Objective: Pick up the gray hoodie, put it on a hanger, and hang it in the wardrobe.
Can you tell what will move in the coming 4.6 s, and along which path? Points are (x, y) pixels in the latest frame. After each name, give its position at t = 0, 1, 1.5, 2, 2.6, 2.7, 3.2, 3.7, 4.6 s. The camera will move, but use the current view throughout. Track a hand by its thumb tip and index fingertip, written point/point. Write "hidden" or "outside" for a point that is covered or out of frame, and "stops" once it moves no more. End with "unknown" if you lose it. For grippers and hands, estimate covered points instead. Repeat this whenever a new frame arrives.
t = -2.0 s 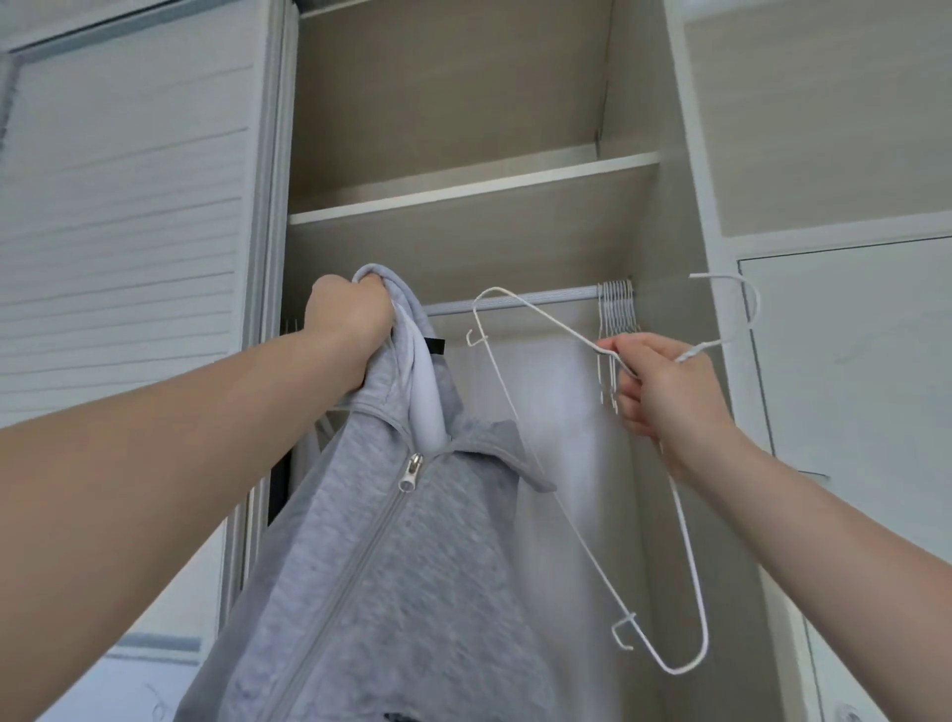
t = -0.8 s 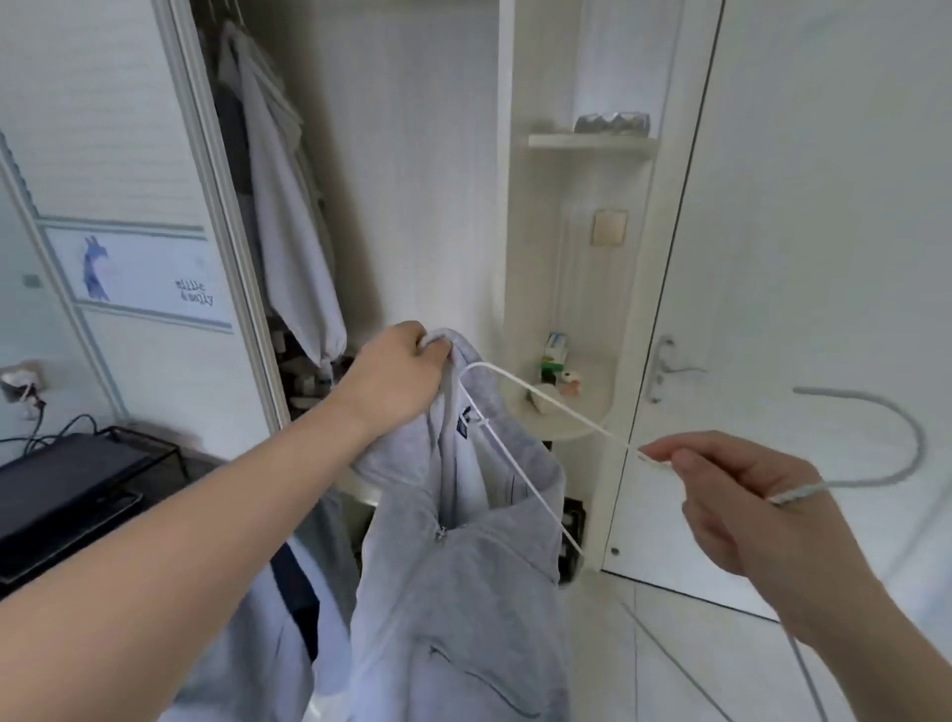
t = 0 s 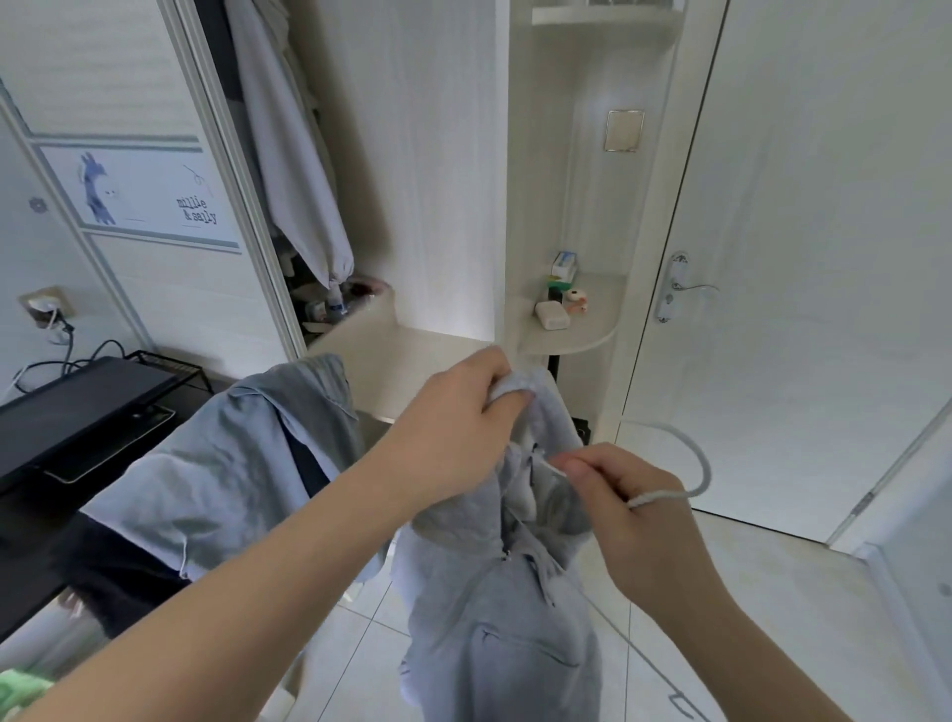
gray zip-up hoodie: (498, 581) (466, 651) (430, 710) (427, 639) (428, 673) (434, 669) (429, 662) (454, 647) (548, 647)
white wire hanger: (602, 499) (555, 517) (495, 524) (433, 485) (423, 488) (429, 493) (400, 537) (469, 507) (513, 513)
left hand: (518, 379)/(500, 404) (477, 518)/(439, 537) (468, 543)/(436, 589) (404, 511)/(379, 563) (396, 507)/(391, 494) (402, 510)/(407, 502) (378, 545)/(390, 546) (457, 525)/(459, 523) (421, 528)/(424, 545)
right hand: (565, 465)/(548, 481) (586, 521)/(584, 547) (543, 537)/(536, 546) (475, 611)/(462, 547) (502, 675)/(527, 666) (509, 683)/(532, 658) (560, 563)/(561, 557) (477, 534)/(479, 539) (486, 522)/(534, 555)

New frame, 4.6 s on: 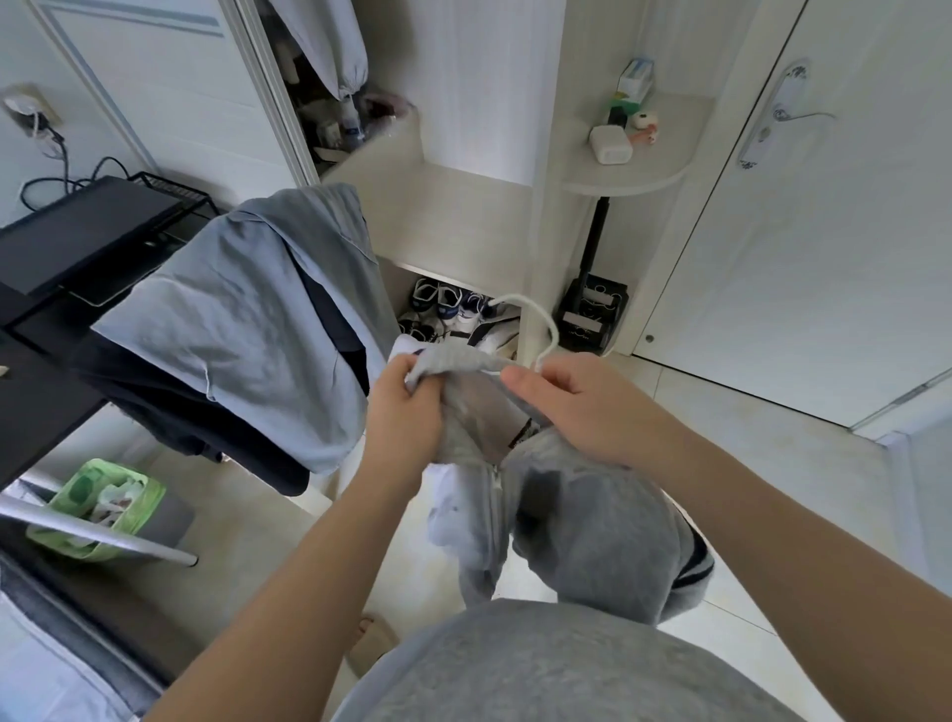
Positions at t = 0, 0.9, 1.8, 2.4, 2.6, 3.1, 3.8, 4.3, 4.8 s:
gray zip-up hoodie: (558, 499) (519, 502) (480, 463) (503, 444) (506, 443) (513, 495) (522, 483) (539, 477) (529, 369)
white wire hanger: (535, 362) (535, 346) (444, 327) (402, 317) (422, 312) (509, 354) (569, 378) (560, 349) (532, 204)
left hand: (430, 372)/(433, 388) (443, 354)/(454, 351) (400, 345)/(402, 359) (365, 349)/(372, 350) (381, 341)/(394, 343) (452, 375)/(458, 381) (334, 367)/(362, 358) (428, 383)/(433, 347) (470, 359)/(482, 340)
right hand: (502, 369)/(555, 408) (505, 344)/(551, 389) (628, 422)/(629, 424) (647, 373)/(651, 349) (640, 378)/(656, 332) (607, 390)/(611, 396) (646, 427)/(650, 433) (632, 404)/(610, 397) (548, 280)/(533, 271)

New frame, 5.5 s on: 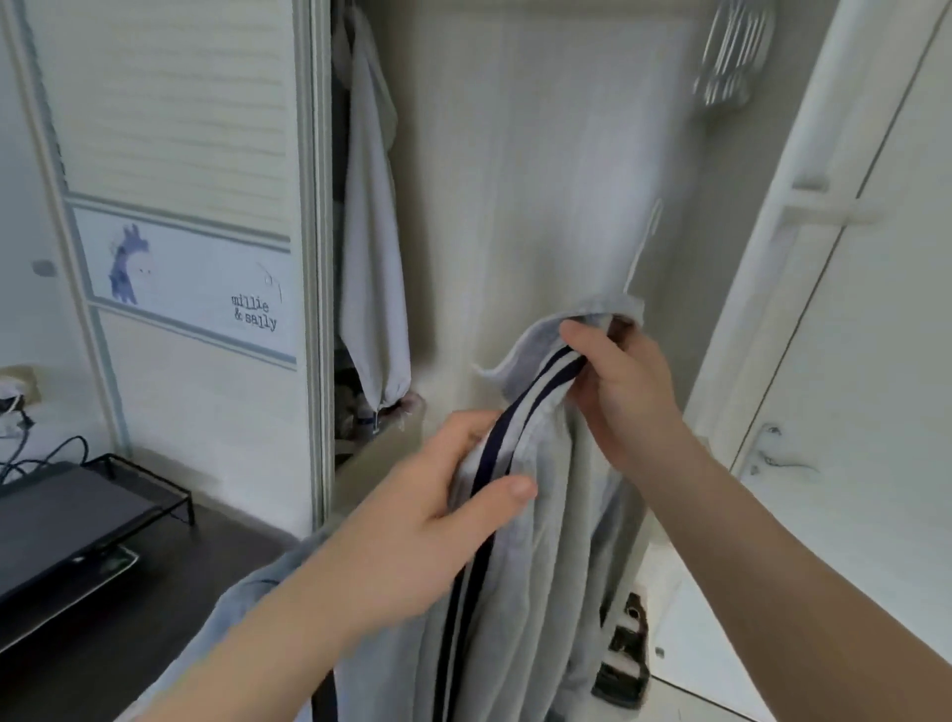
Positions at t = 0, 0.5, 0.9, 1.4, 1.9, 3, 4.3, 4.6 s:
gray zip-up hoodie: (528, 529) (439, 295) (487, 169) (527, 139) (521, 154) (391, 152) (405, 160) hidden
white wire hanger: (631, 283) outside outside outside outside outside outside hidden
left hand: (531, 478)/(529, 422) (400, 194)/(406, 155) (402, 114)/(407, 96) (468, 110)/(477, 92) (465, 121)/(477, 105) (369, 109)/(383, 84) (174, 182)/(116, 143) outside
right hand: (561, 331)/(561, 322) (455, 42)/(476, 43) outside outside (538, 6)/(543, 15) (404, 26)/(397, 36) (238, 150)/(200, 88) outside

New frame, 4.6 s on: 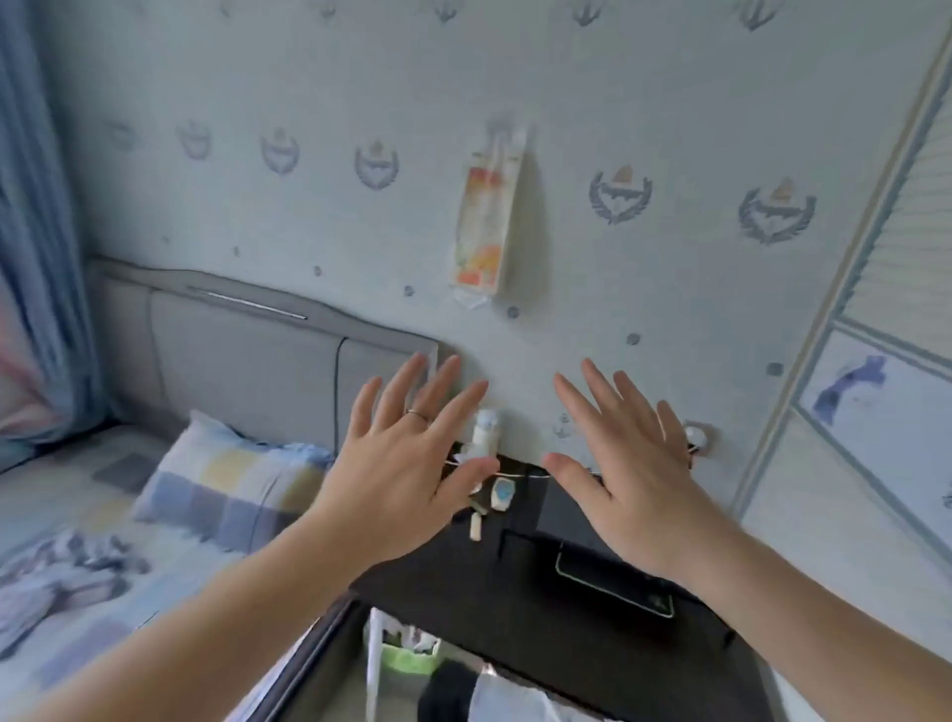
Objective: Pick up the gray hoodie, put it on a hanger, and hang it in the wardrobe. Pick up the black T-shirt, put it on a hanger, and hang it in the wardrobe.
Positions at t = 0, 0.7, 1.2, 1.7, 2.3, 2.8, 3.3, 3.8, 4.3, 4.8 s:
left hand: (493, 444)/(482, 372) outside outside outside outside outside outside outside outside outside
right hand: (553, 446)/(556, 367) outside outside outside outside outside outside outside outside outside

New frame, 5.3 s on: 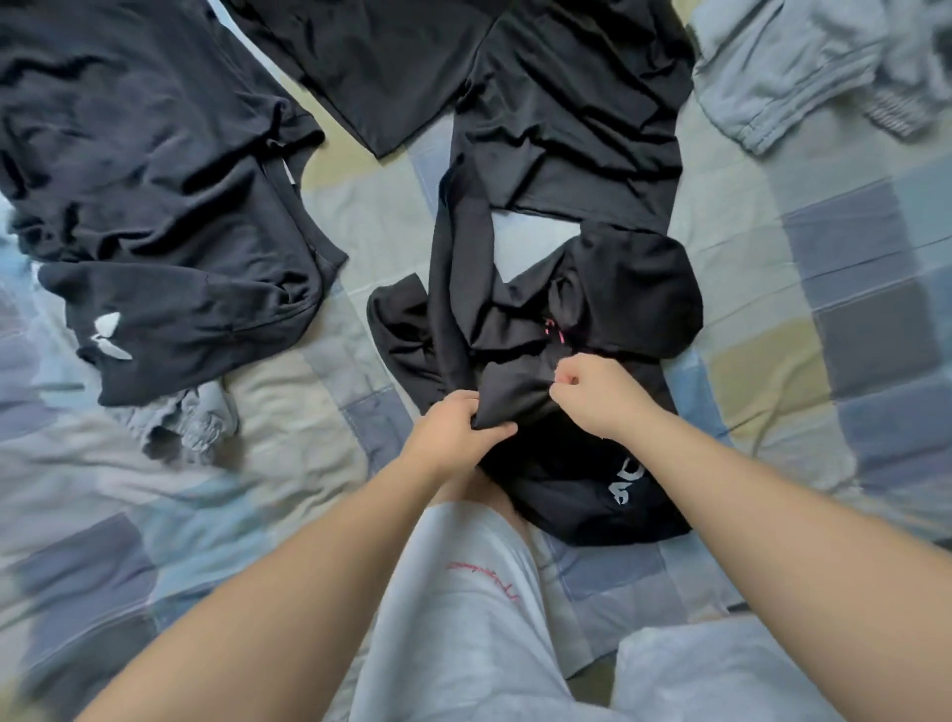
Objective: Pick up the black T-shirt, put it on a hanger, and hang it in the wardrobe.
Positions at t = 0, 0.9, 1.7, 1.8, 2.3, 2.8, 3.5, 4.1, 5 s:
left hand: (517, 424)/(500, 428) outside unknown

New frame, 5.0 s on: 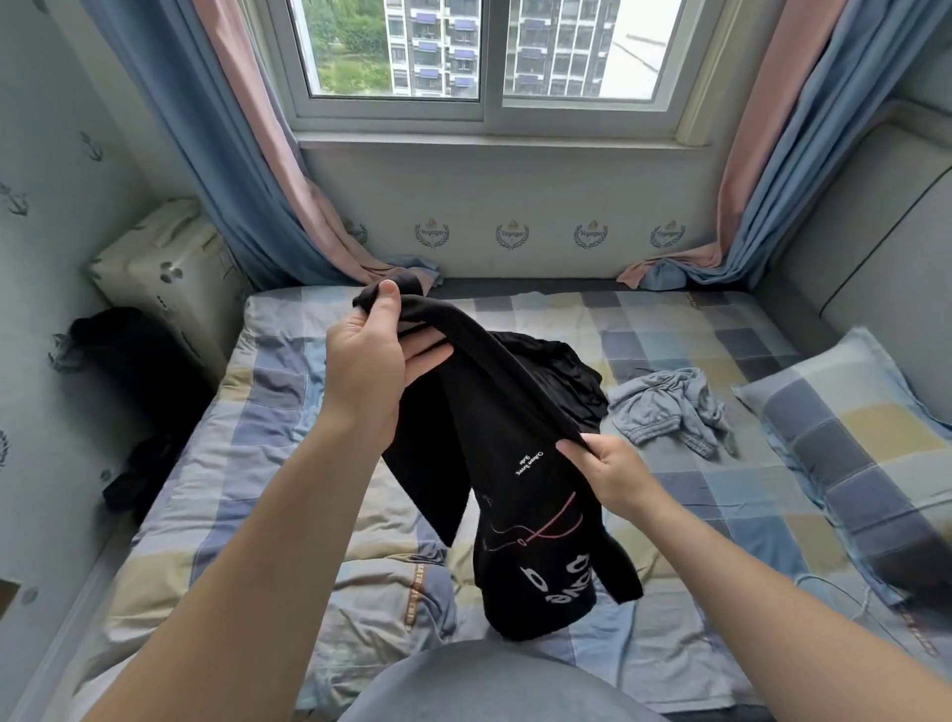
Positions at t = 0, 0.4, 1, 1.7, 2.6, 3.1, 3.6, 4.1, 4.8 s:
black T-shirt with white lettering: (506, 462) (520, 457) (512, 459) (442, 478) (500, 474) (440, 512) (516, 532) (525, 480) (636, 556)
left hand: (388, 288)/(420, 290) (466, 365)/(479, 366) (505, 415)/(503, 423) (449, 354)/(460, 363) (457, 414)/(452, 436) (450, 366)/(464, 383) (544, 500)/(541, 453) (419, 378)/(431, 399) (633, 467)/(640, 488)
right hand: (552, 440)/(567, 472) (577, 335)/(574, 391) (574, 312)/(549, 307) (479, 457)/(473, 431) (598, 361)/(587, 353) (459, 499)/(457, 483) (526, 351)/(524, 411) (594, 418)/(570, 379) (675, 526)/(690, 522)

